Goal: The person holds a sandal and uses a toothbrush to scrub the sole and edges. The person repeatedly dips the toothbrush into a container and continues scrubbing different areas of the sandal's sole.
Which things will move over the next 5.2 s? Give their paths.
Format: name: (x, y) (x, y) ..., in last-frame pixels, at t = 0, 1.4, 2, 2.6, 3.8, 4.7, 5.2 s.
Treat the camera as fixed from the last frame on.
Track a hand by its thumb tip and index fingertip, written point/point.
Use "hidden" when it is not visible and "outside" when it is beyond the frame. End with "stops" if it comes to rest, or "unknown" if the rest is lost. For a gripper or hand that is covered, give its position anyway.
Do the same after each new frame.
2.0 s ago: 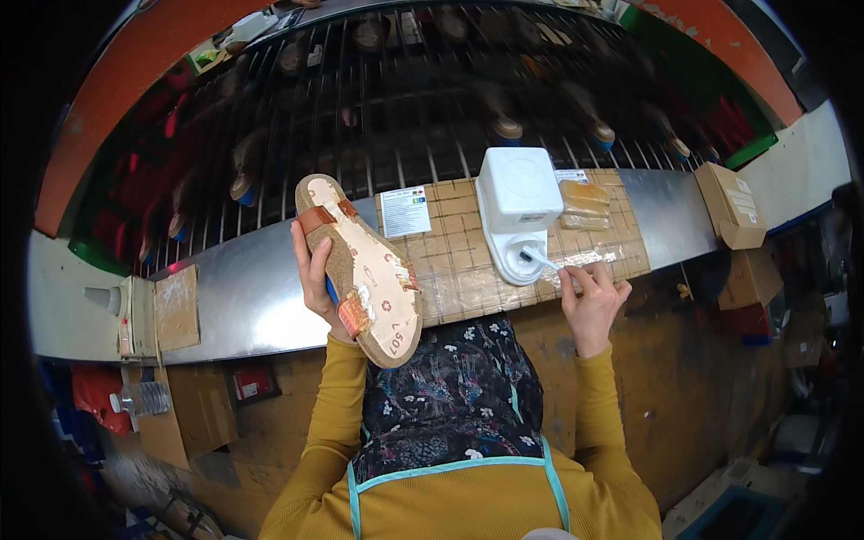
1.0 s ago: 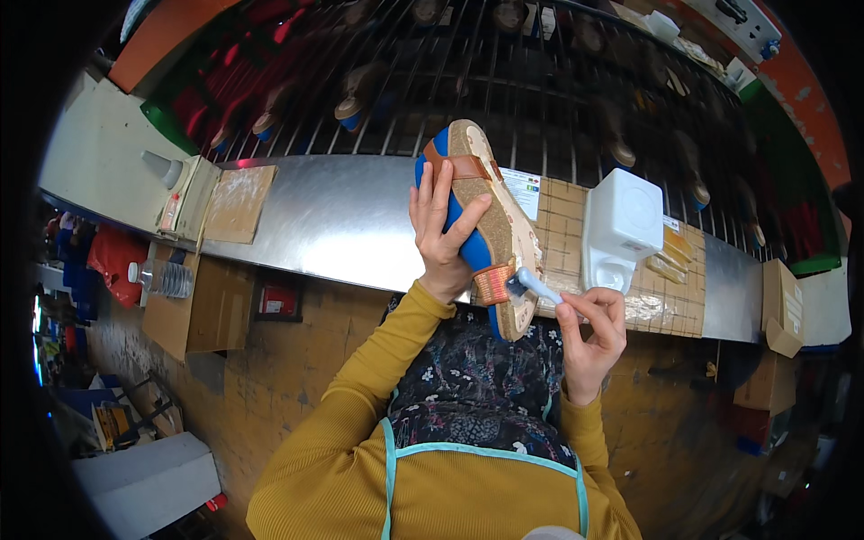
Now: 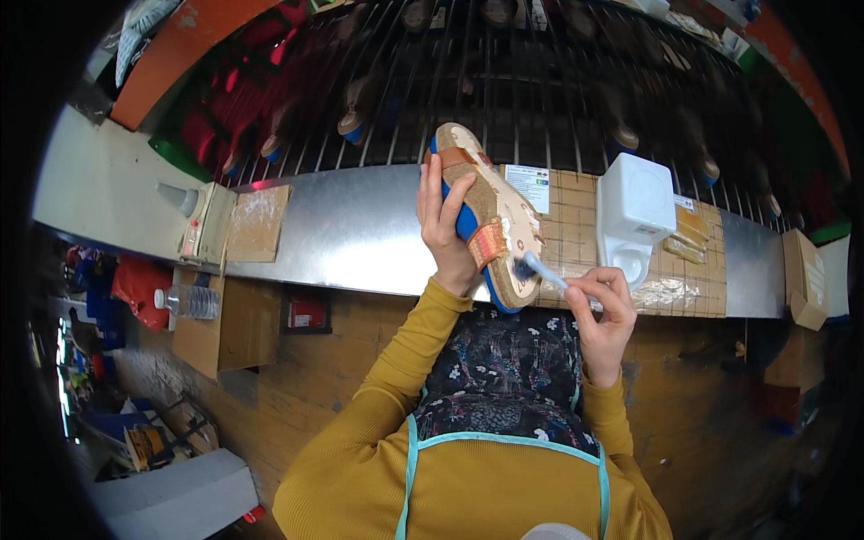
brown-strapped sandal on blue last: (486, 219) (505, 216) (488, 221) (487, 232) (477, 221) (415, 223) (424, 281)
light blue toothbrush: (552, 277) (549, 258) (548, 282) (529, 312) (530, 316) (644, 278) (646, 289)
left hand: (506, 213)/(473, 171) (523, 217)/(484, 165) (534, 244)/(482, 165) (532, 243)/(494, 176) (507, 235)/(458, 169) (334, 245)/(371, 180) (392, 245)/(464, 213)
right hand: (567, 287)/(569, 278) (555, 281)/(572, 262) (550, 303)/(569, 284) (536, 316)/(555, 297) (534, 321)/(548, 306) (654, 292)/(658, 292) (658, 294)/(653, 300)

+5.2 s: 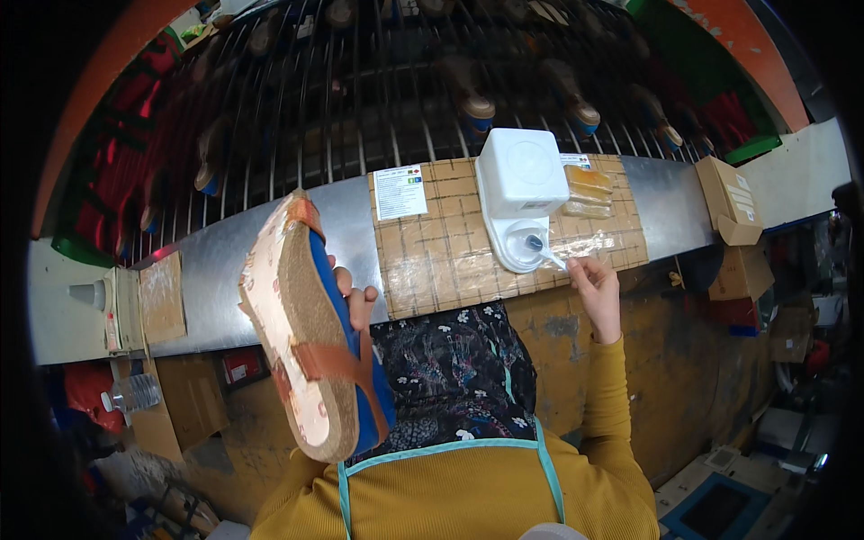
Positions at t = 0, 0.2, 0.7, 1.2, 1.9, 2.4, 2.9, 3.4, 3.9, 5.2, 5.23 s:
brown-strapped sandal on blue last: (311, 328) (352, 299) (394, 289) (382, 289) (381, 305) (391, 308) (379, 303) (372, 287) (364, 276) (321, 272) (319, 269)
light blue toothbrush: (555, 258) (548, 261) (433, 269) (412, 248) (431, 253) (422, 258) (416, 267) (416, 281) (425, 280) (408, 318) (412, 319)
left hand: (270, 303)/(332, 245) (282, 285)/(355, 243) (354, 288)/(390, 254) (369, 311)/(377, 276) (334, 281)/(380, 256) (346, 276)/(388, 261) (329, 267)/(375, 258) (313, 246)/(366, 226) (302, 236)/(358, 212) (260, 251)/(304, 219) (258, 249)/(305, 219)
right hand: (568, 260)/(565, 267) (562, 267)/(557, 271) (448, 280)/(455, 261) (430, 266)/(437, 247) (439, 258)/(443, 243) (442, 269)/(447, 256) (429, 277)/(433, 259) (430, 286)/(434, 271) (435, 279)/(439, 261) (422, 320)/(423, 304) (423, 319)/(424, 303)

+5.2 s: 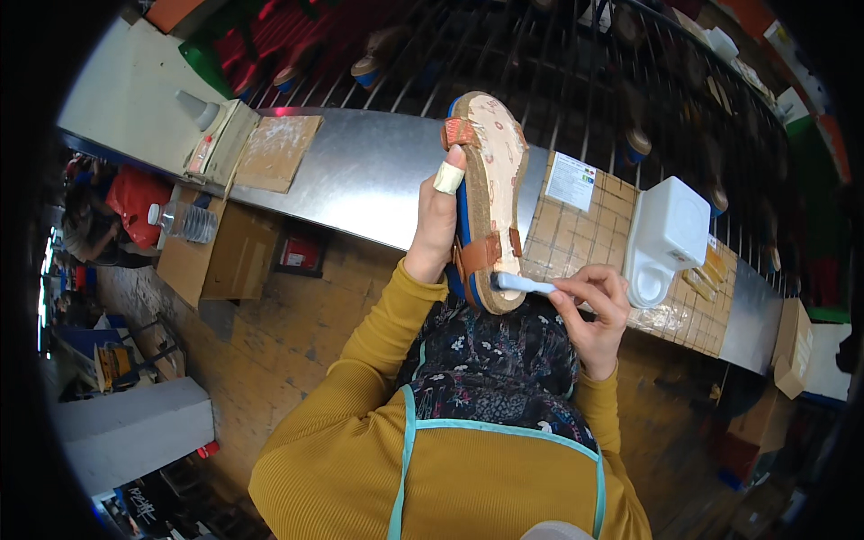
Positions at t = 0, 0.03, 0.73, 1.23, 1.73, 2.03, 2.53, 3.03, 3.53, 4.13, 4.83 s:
brown-strapped sandal on blue last: (486, 202) (487, 199) (484, 195) (511, 201) (525, 211) (531, 221) (527, 225) (524, 236) (520, 226) (489, 204) (491, 72)
light blue toothbrush: (539, 286) (541, 289) (543, 295) (547, 290) (543, 313) (548, 308) (540, 319) (591, 193) (561, 212) (612, 225) (618, 236)
left hand: (449, 149)/(489, 149) (447, 147)/(490, 150) (439, 123)/(489, 121) (484, 124)/(528, 132) (502, 137)/(542, 147) (506, 145)/(545, 156) (503, 149)/(546, 162) (495, 187)/(530, 184) (484, 210)/(512, 203) (455, 154)/(511, 152) (460, 74)/(496, 82)
right hand: (549, 294)/(559, 281) (550, 294)/(560, 281) (547, 303)/(561, 289) (552, 300)/(568, 286) (549, 318)/(563, 305) (551, 316)/(566, 303) (547, 322)/(559, 309) (595, 218)/(609, 207) (570, 229)/(579, 219) (610, 234)/(601, 233) (627, 233)/(617, 232)

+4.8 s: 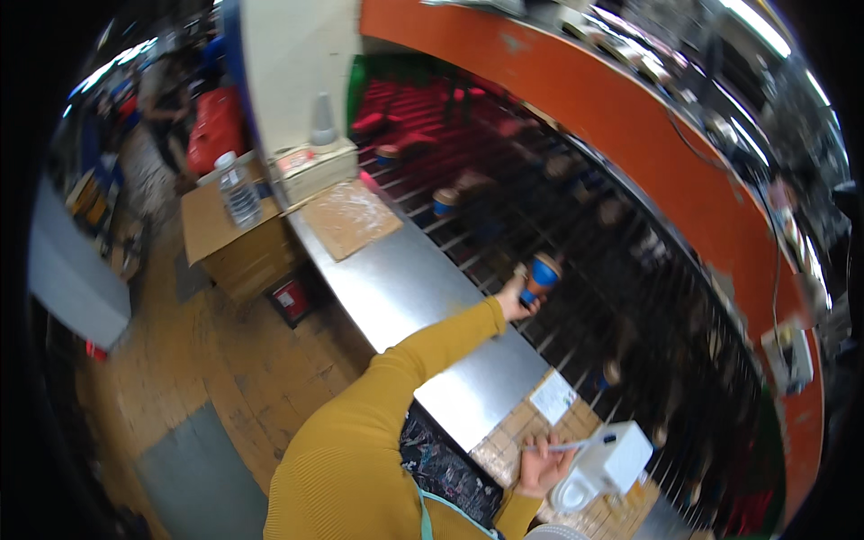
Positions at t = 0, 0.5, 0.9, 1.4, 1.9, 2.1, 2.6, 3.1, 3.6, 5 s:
light blue toothbrush: (567, 445) (585, 435) (635, 354) (655, 372) (676, 391) (671, 405) (629, 496) (579, 502) (573, 507) (557, 433)
brown-strapped sandal on blue last: (613, 371) (613, 371) (618, 363) (623, 354) (629, 349) (594, 369) (504, 438) (485, 396) (475, 398) (497, 444)
left hand: (516, 260)/(537, 282) (524, 266)/(518, 281) (568, 331)/(574, 352) (581, 360)/(586, 375) (570, 362)/(580, 375) (552, 375)/(580, 388) (491, 448)/(518, 437) (480, 448)/(478, 321) (448, 362)/(507, 343) (495, 438)/(505, 427)
right hand: (576, 445)/(568, 443) (596, 439)/(580, 422) (611, 352)/(623, 367) (628, 355)/(645, 367) (645, 389)/(670, 388) (624, 417)/(639, 409) (603, 502)/(600, 486) (579, 512)/(582, 513) (581, 513)/(574, 519) (556, 445)/(571, 441)

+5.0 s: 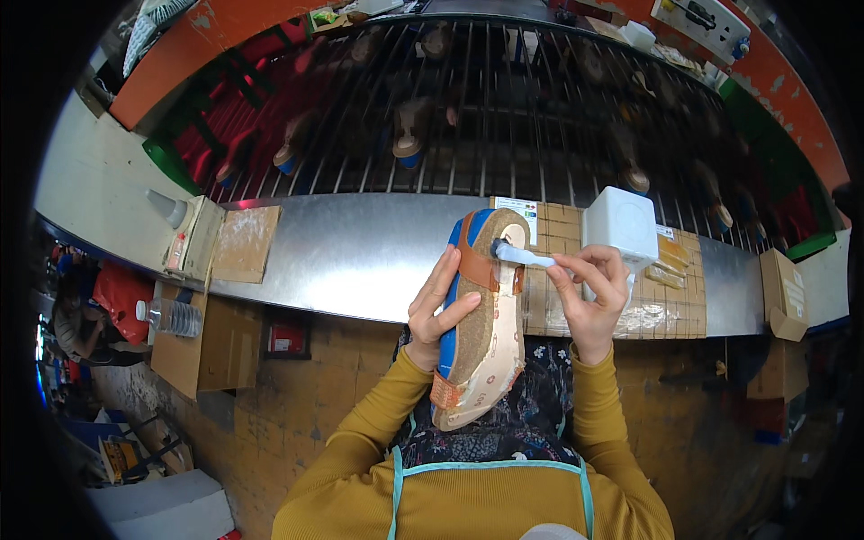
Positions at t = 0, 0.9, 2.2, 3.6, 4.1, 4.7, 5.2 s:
light blue toothbrush: (537, 261) (545, 284) (519, 280) (520, 334) (526, 284) (507, 319) (511, 308)
brown-strapped sandal on blue last: (481, 317) (482, 322) (462, 306) (469, 278) (466, 279) (443, 279) (439, 275)
left hand: (484, 310)/(476, 295) (491, 315)/(479, 294) (467, 298)/(458, 284) (474, 265)/(458, 237) (475, 270)/(456, 240) (457, 271)/(437, 245) (454, 269)/(432, 241)
right hand: (546, 272)/(558, 258) (552, 291)/(563, 276) (530, 293)/(540, 279) (523, 339)/(537, 327) (537, 298)/(542, 290) (520, 329)/(523, 319) (515, 315)/(522, 301)

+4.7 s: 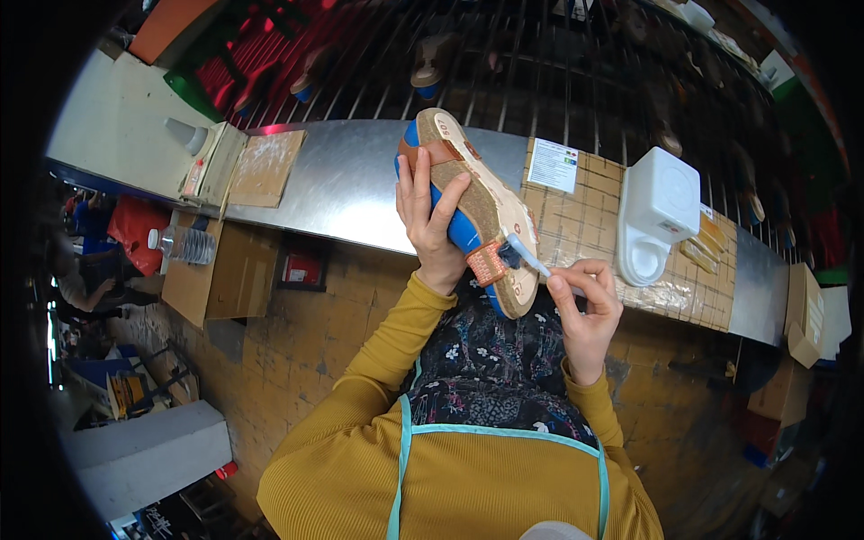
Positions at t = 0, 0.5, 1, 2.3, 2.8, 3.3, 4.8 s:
light blue toothbrush: (536, 265) (542, 253) (548, 246) (547, 299) (656, 279) (569, 275) (566, 290)
brown-strapped sandal on blue last: (473, 212) (469, 208) (475, 204) (471, 200) (512, 217) (521, 218) (506, 225)
left hand: (488, 206)/(471, 174) (485, 204)/(466, 169) (488, 201)/(464, 159) (485, 195)/(440, 155) (546, 227)/(500, 161) (530, 214)/(501, 167) (538, 234)/(523, 166)
right hand: (549, 278)/(553, 267) (546, 262)/(555, 248) (552, 260)/(556, 251) (559, 298)/(575, 285) (662, 292)/(667, 294) (579, 292)/(590, 281) (563, 305)/(587, 290)

